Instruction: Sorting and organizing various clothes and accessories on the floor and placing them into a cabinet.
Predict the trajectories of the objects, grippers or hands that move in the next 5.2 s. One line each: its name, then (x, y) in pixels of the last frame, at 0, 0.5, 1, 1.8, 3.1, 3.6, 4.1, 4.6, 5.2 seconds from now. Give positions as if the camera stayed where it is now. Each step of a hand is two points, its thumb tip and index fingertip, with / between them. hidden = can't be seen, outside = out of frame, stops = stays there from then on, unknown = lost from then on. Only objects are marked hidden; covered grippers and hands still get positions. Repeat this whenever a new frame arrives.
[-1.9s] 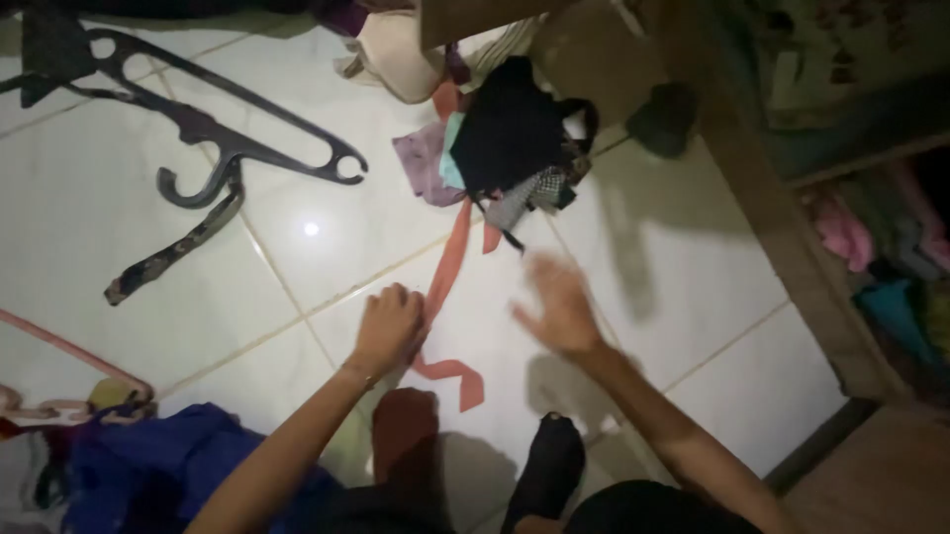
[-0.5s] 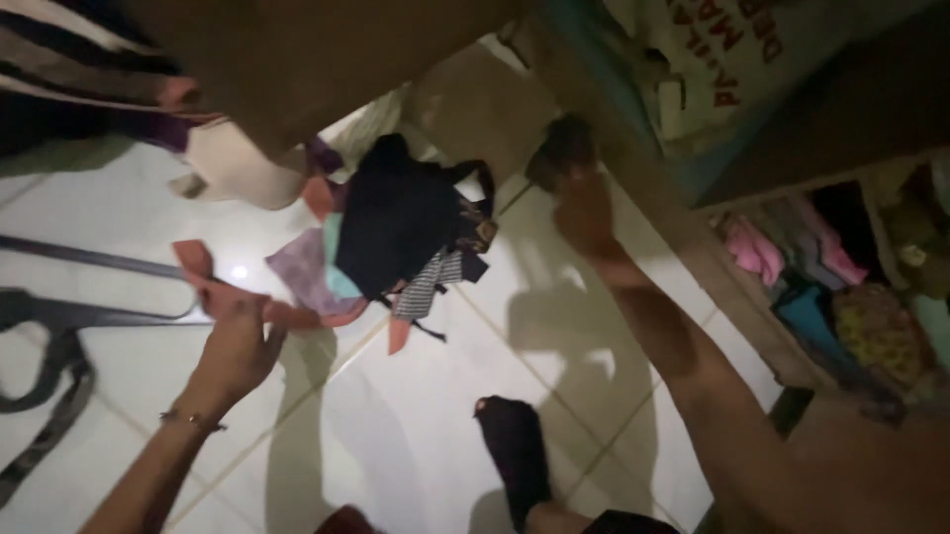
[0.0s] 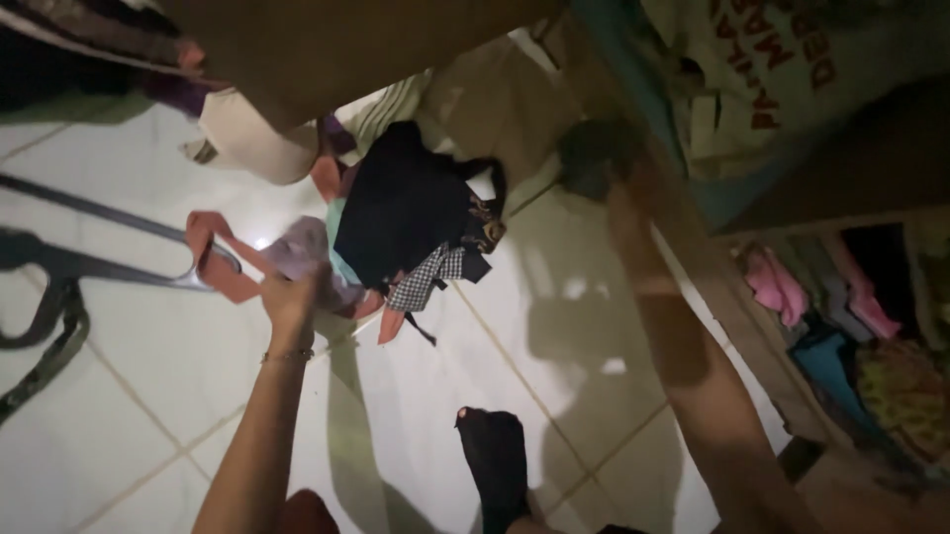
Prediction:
folded lilac underwear: (301, 249) (339, 261) (389, 273) (367, 316) hidden hidden hidden hidden hidden
folded green underwear: (594, 157) (477, 219) (429, 313) (412, 300) (226, 419) (227, 418) (233, 417) (223, 426) (203, 461)
cream bra: (255, 138) (255, 138) (255, 138) (255, 138) (231, 240) (349, 303) (332, 348) (294, 367) (272, 411)
left hand: (328, 265)/(314, 264) (340, 274)/(306, 243) (396, 305)/(417, 286) (326, 298)/(383, 267) (191, 440)/(200, 418) (192, 432)/(194, 416) (203, 425)/(198, 417) (205, 429)/(194, 418) (189, 457)/(180, 449)
right hand: (606, 162)/(626, 141) (522, 219)/(511, 191) (436, 307)/(415, 284) (402, 312)/(395, 269) (251, 272)/(249, 262) (397, 294)/(398, 283) (375, 371)/(347, 352) (299, 346)/(284, 329) (271, 402)/(250, 373)

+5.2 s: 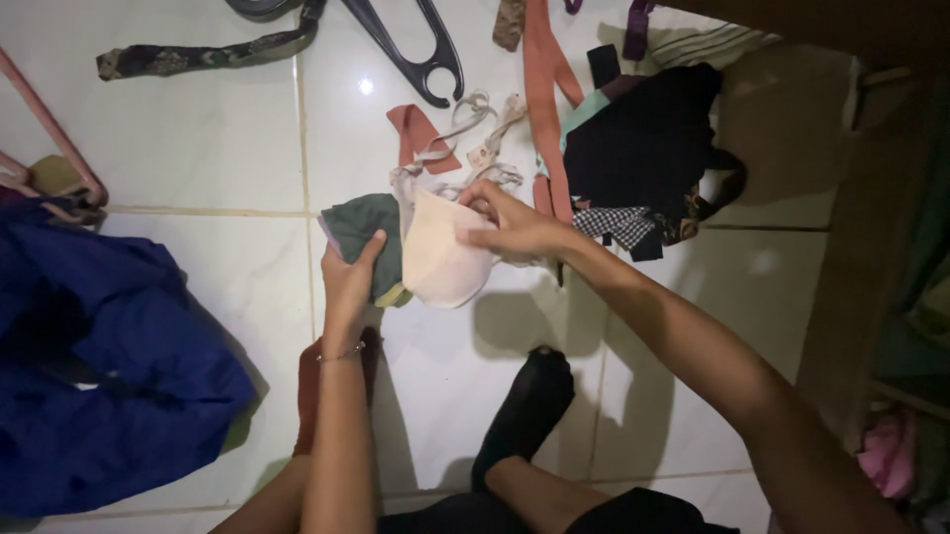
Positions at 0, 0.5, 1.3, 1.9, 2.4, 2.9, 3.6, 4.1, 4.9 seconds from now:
folded green underwear: (367, 242) (399, 254) (415, 213) (487, 213) (481, 215) (468, 208) (409, 224) (357, 191) (344, 175)
cream bra: (445, 248) (468, 268) (654, 192) (594, 229) (566, 229) (562, 212) (475, 198) (462, 176) (459, 164)
left hand: (380, 234)/(371, 221) (410, 247)/(410, 234) (411, 202)/(413, 188) (498, 221)/(485, 195) (528, 252)/(509, 205) (515, 236)/(490, 195) (448, 225)/(433, 198) (411, 202)/(385, 171) (400, 190)/(375, 162)
right hand: (466, 243)/(458, 207) (485, 308)/(468, 226) (688, 206)/(674, 164) (617, 232)/(628, 192) (605, 221)/(603, 203) (601, 251)/(603, 223) (534, 348)/(528, 317) (658, 282)/(663, 264) (710, 235)/(705, 233)

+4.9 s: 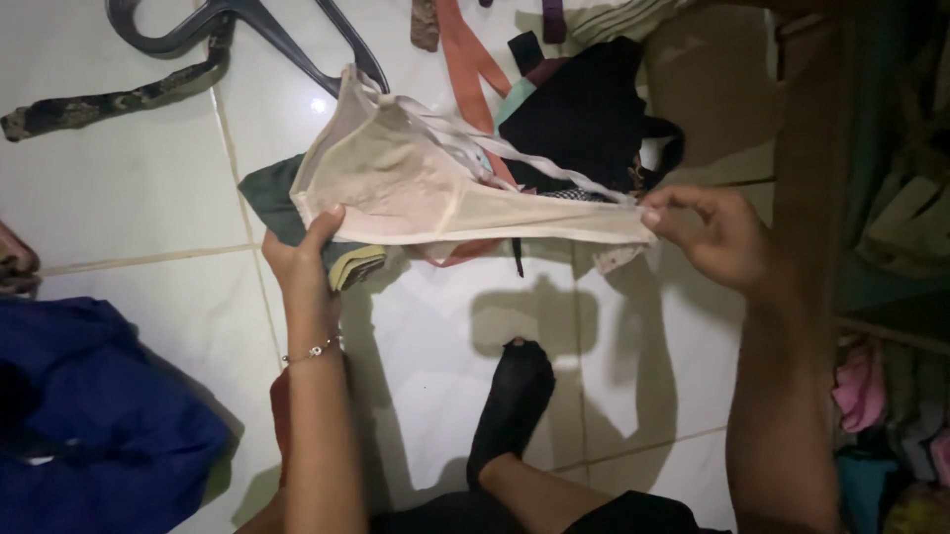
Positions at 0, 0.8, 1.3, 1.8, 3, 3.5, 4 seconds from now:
folded green underwear: (279, 200) (342, 199) (341, 199) (379, 205) (390, 212) (384, 216) (395, 222)
cream bra: (393, 178) (436, 181) (437, 184) (470, 197) (481, 218) (473, 220) (476, 226)
left hand: (338, 210)/(311, 184) (394, 213)/(360, 186) (397, 213)/(368, 187) (424, 223)/(395, 196) (419, 224)/(408, 206) (412, 224)/(404, 204) (407, 222)/(408, 209)

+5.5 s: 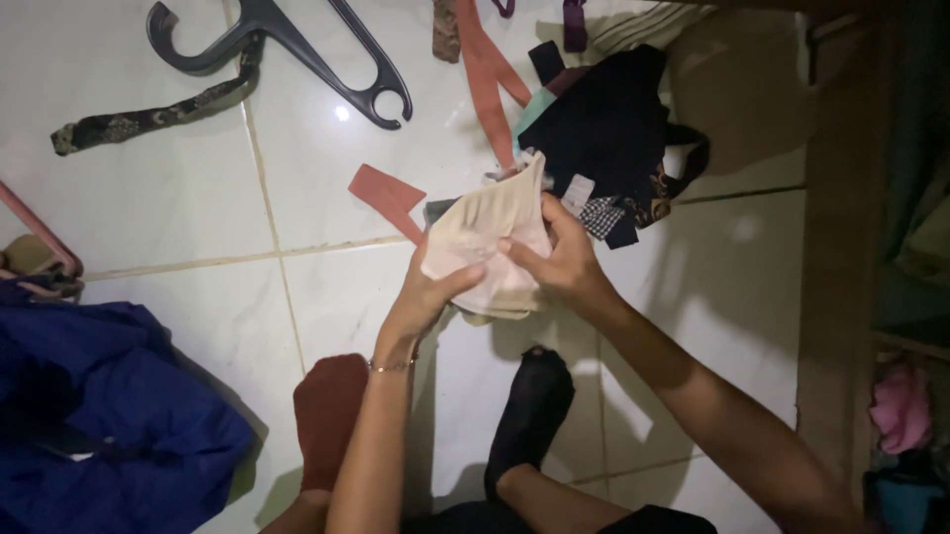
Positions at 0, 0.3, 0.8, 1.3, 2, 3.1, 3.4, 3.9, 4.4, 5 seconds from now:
folded green underwear: (439, 214) (468, 300) (491, 297) (367, 307) (457, 316) (418, 300) (392, 312) (355, 342) (316, 306) (316, 287)
cream bra: (487, 245) (483, 229) (431, 277) (400, 233) (484, 246) (432, 225) (378, 238) (333, 271) (281, 232) (261, 217)
dark purple bra: outside outside outside outside outside outside outside outside (438, 175) (456, 230)
left hand: (466, 256)/(468, 214) (464, 244)/(465, 220) (401, 268)/(417, 237) (368, 244)/(371, 216) (463, 273)/(472, 238) (431, 250)/(416, 211) (380, 264)/(350, 230) (338, 293)/(307, 270) (288, 256)/(251, 235) (267, 244)/(236, 225)
right hand: (507, 242)/(509, 204) (523, 232)/(529, 184) (570, 155)/(546, 112) (505, 320)/(483, 276) (478, 307)/(468, 263) (486, 263)/(477, 234) (494, 94)/(492, 65) outside (500, 199)/(499, 151) (527, 272)/(506, 271)

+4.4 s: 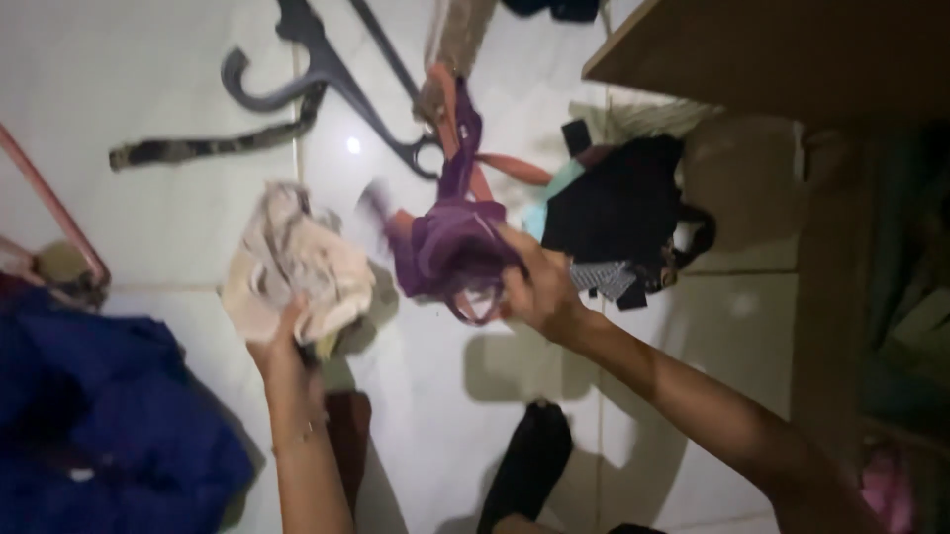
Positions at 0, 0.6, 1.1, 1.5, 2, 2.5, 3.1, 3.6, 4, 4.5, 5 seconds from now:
folded green underwear: (324, 347) (326, 328) (328, 333) (339, 335) (348, 336) (355, 338) (405, 335) (446, 273) (449, 282) (543, 313) (640, 363)
cream bra: (297, 274) (281, 259) (281, 265) (299, 268) (312, 269) (318, 275) (404, 268) (441, 317) (548, 236) (644, 311) (681, 375)
dark purple bra: (457, 245) (466, 284) (479, 234) (454, 230) (470, 243) (509, 270) (614, 261) (511, 330) (514, 325) (609, 389) (670, 457)
left hand: (303, 298)/(267, 275) (284, 286)/(255, 265) (284, 292)/(259, 271) (302, 293)/(272, 270) (317, 294)/(286, 267) (323, 296)/(295, 270) (402, 287)/(373, 258) (489, 331)/(468, 279) (496, 331)/(454, 274) (537, 351)/(551, 313) (640, 426)/(647, 364)
right hand: (507, 258)/(509, 216) (527, 323)/(506, 320) (543, 251)/(546, 234) (469, 263)/(471, 278) (479, 268)/(464, 256) (524, 310)/(518, 266) (641, 275)/(625, 235) (515, 314)/(512, 259) (520, 304)/(573, 258) (602, 371)/(590, 324) (643, 424)/(660, 383)

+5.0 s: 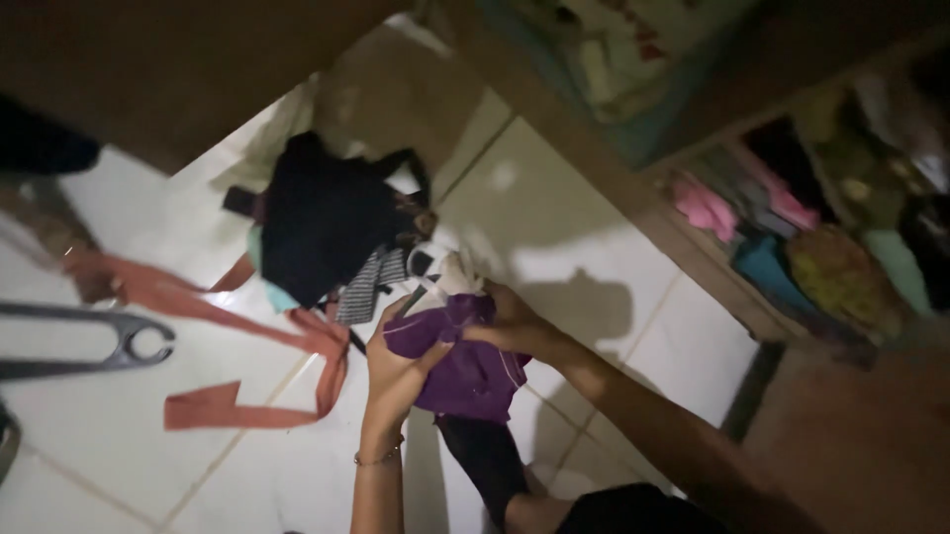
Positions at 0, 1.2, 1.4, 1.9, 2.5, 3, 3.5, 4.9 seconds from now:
folded lilac underwear: hidden hidden hidden (511, 255) (511, 281) (510, 282) (567, 272) (559, 186)
folded green underwear: (416, 301) (529, 252) (544, 259) (459, 241) (459, 268) (472, 319) (536, 284) (531, 200)
cream bra: (450, 276) (564, 266) (533, 289) (411, 273) (416, 283) (421, 287) (503, 287) (517, 206)
dark purple bra: (460, 360) (538, 315) (545, 322) (479, 335) (466, 339) (468, 350) (485, 331) (530, 253)
left hand: (454, 345)/(421, 296) (499, 309)/(464, 278) (530, 319)/(500, 280) (480, 274)/(430, 228) (470, 285)/(462, 270) (468, 288)/(461, 270) (397, 278)/(420, 271) (277, 344)/(294, 333)
right hand: (463, 337)/(453, 292) (537, 319)/(561, 293) (535, 311)/(575, 272) (490, 361)/(484, 328) (523, 318)/(544, 272) (519, 311)/(511, 291) (576, 294)/(554, 286) (312, 196)/(333, 177)

